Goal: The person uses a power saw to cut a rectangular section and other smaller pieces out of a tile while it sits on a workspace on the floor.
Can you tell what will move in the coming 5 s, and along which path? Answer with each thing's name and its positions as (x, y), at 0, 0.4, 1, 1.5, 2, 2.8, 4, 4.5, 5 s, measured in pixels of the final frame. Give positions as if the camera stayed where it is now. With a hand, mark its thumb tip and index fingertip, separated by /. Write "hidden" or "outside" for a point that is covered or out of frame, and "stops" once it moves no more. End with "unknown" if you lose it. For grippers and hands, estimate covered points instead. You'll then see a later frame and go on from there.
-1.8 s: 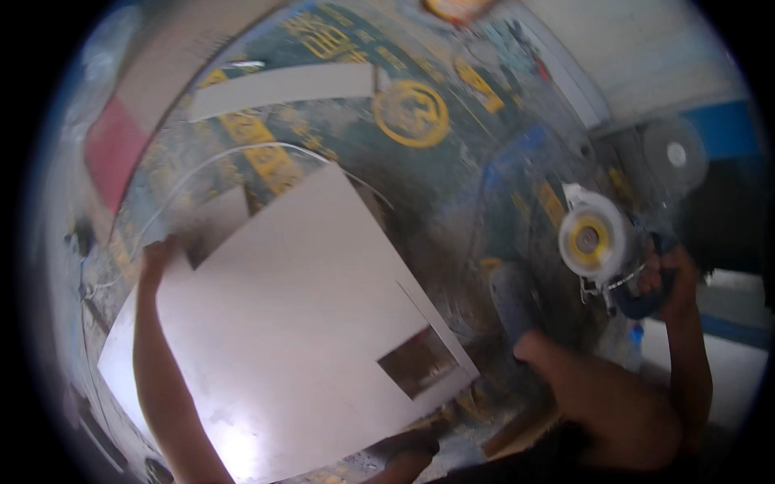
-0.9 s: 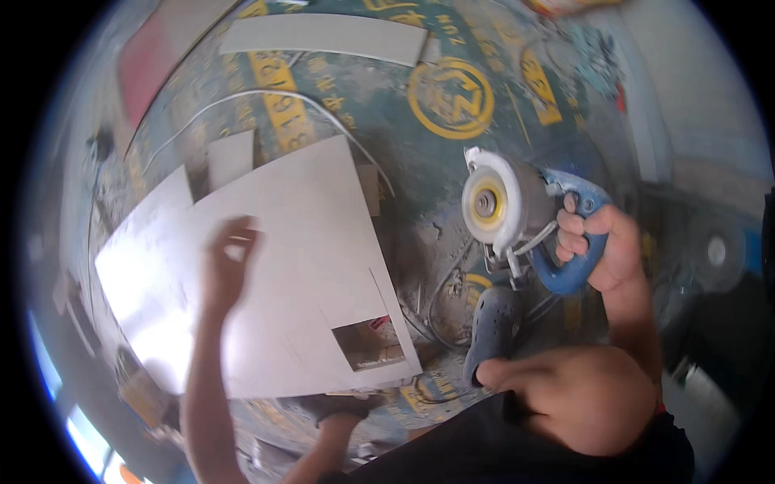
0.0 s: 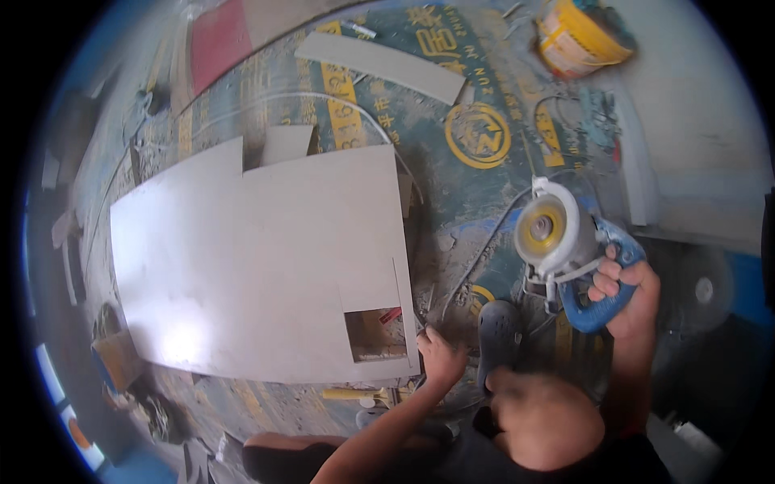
blue-handled power saw: (573, 254) (673, 396) (571, 222) (466, 152) (438, 144) (436, 148) (435, 149) (435, 158) (439, 180)
grey power cord: (421, 206) (451, 224) (472, 158) (390, 99) stops
left hand: (460, 342)/(428, 326) (484, 322)/(456, 309) (476, 268)/(476, 263) (313, 317)/(269, 302) (310, 313)/(251, 297) stops
right hand: (629, 273)/(617, 254) (695, 432)/(698, 409) (622, 235)/(612, 221) (482, 160)/(471, 142) (455, 150)/(456, 147) (458, 155)/(459, 150) (456, 149)/(458, 146) (460, 158)/(460, 154) (463, 178)/(463, 173)

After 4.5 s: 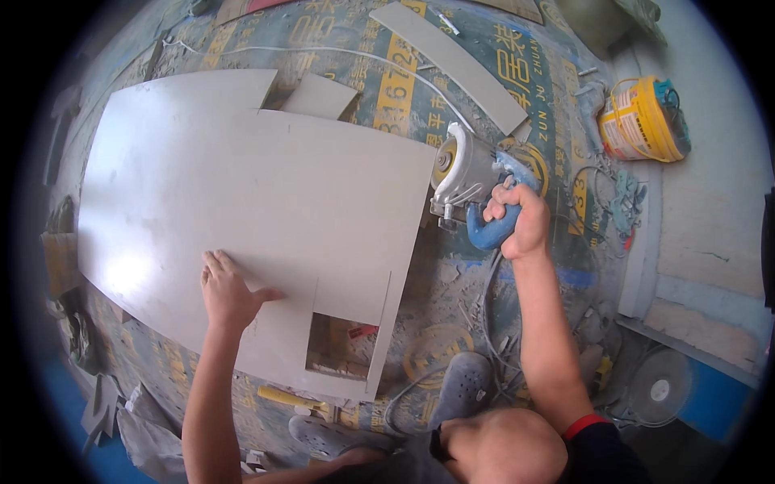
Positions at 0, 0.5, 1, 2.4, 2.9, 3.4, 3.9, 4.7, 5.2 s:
blue-handled power saw: (480, 181) (476, 205) (468, 239) (444, 322) (437, 343) (430, 368) (422, 388) (417, 403) (418, 404)
left hand: (278, 297)/(214, 254) (276, 296)/(215, 253) (256, 312)/(213, 249) (211, 324)/(202, 254) (210, 319)/(202, 253) (211, 319)/(203, 252) (209, 313)/(203, 251) (205, 306)/(202, 250) (202, 303)/(199, 248)
right hand: (506, 193)/(507, 188) (503, 214)/(504, 209) (492, 257)/(495, 251) (464, 352)/(465, 342) (456, 373)/(455, 363) (441, 403)/(441, 389) (432, 425)/(432, 410) (430, 439)/(431, 427) (429, 440)/(428, 428)

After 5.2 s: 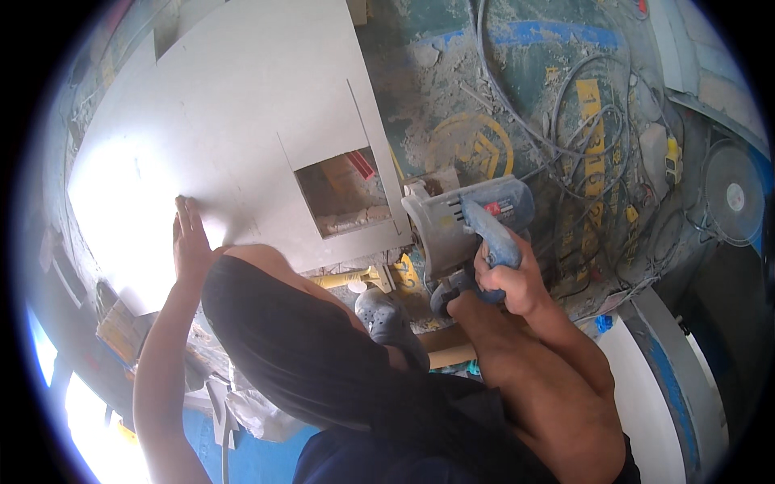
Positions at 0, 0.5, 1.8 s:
blue-handled power saw: (466, 230) (530, 199) (618, 135)
left hand: (221, 245)/(187, 201) (219, 245)/(188, 201) (246, 253)/(196, 205)
right hand: (490, 273)/(485, 257) (588, 223)/(575, 200) (685, 168)/(685, 163)

